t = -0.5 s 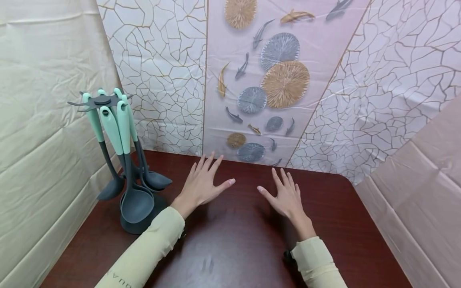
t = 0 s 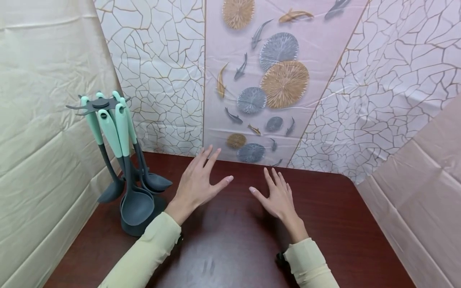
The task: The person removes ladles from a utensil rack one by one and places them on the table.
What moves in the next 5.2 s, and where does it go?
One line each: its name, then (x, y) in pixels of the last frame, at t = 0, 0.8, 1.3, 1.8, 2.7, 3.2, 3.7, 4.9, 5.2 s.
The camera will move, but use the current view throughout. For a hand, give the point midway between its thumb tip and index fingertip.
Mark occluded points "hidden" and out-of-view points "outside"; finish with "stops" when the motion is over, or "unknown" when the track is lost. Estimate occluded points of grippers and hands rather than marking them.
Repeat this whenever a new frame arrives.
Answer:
gray ladle with mint handle: (122, 166) (122, 166) (122, 166) (122, 166) (122, 166) (122, 166) (122, 166) (122, 166) (122, 156)
left hand: (230, 163) (222, 161) (176, 153) (92, 142) (101, 129) (111, 132) (120, 138) stops
right hand: (263, 177) (251, 174) (243, 170) (234, 167) (195, 167) (162, 176) (144, 182) (130, 183) (134, 181)

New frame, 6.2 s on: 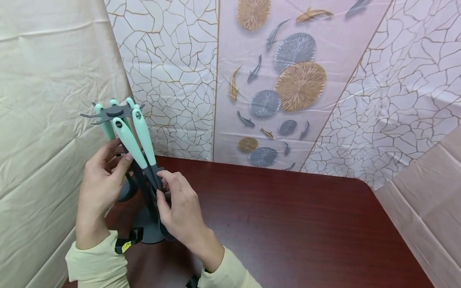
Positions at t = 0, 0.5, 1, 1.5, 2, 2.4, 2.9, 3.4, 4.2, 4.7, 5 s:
gray ladle with mint handle: (150, 176) (148, 176) (144, 175) (137, 175) (137, 175) (137, 175) (140, 178) (140, 178) (143, 179) stops
right hand: (164, 180) (164, 176) (163, 177) (168, 172) (166, 180) (161, 181) (145, 181) (146, 184) (150, 184) stops

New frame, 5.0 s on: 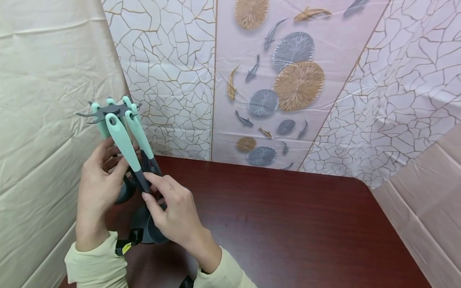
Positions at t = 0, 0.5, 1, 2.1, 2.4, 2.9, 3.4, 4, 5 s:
gray ladle with mint handle: (141, 178) (147, 178) (157, 172) (178, 171) (190, 172) (212, 174) (237, 173) (271, 167) (323, 166)
right hand: (149, 184) (154, 181) (164, 174) (184, 172) (196, 175) (217, 176) (241, 175) (273, 169) (325, 166)

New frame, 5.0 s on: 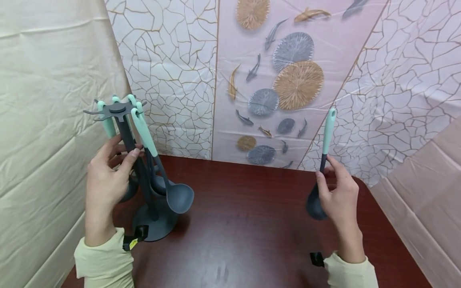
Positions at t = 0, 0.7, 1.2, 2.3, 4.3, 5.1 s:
gray ladle with mint handle: (323, 163) (339, 173) (355, 176) (357, 199) hidden (363, 226)
right hand: (325, 163) (353, 173) (372, 180) (376, 202) unknown

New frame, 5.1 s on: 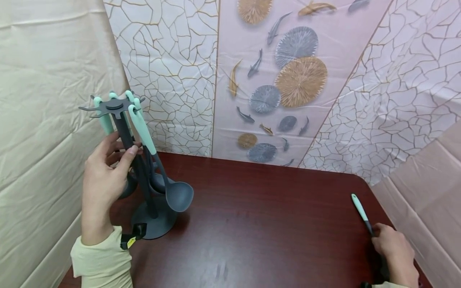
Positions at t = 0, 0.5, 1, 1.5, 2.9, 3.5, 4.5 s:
right hand: (377, 235) (375, 232) (363, 213) (358, 190) (329, 161) (312, 158) (293, 157)

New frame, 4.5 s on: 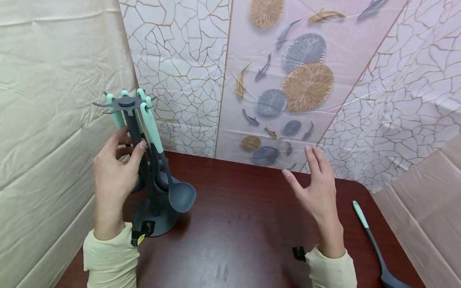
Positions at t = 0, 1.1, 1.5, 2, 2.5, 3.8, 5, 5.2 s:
right hand: (298, 160) (257, 157) (238, 159) (217, 163) (203, 162) (169, 147) (165, 152) (165, 151)

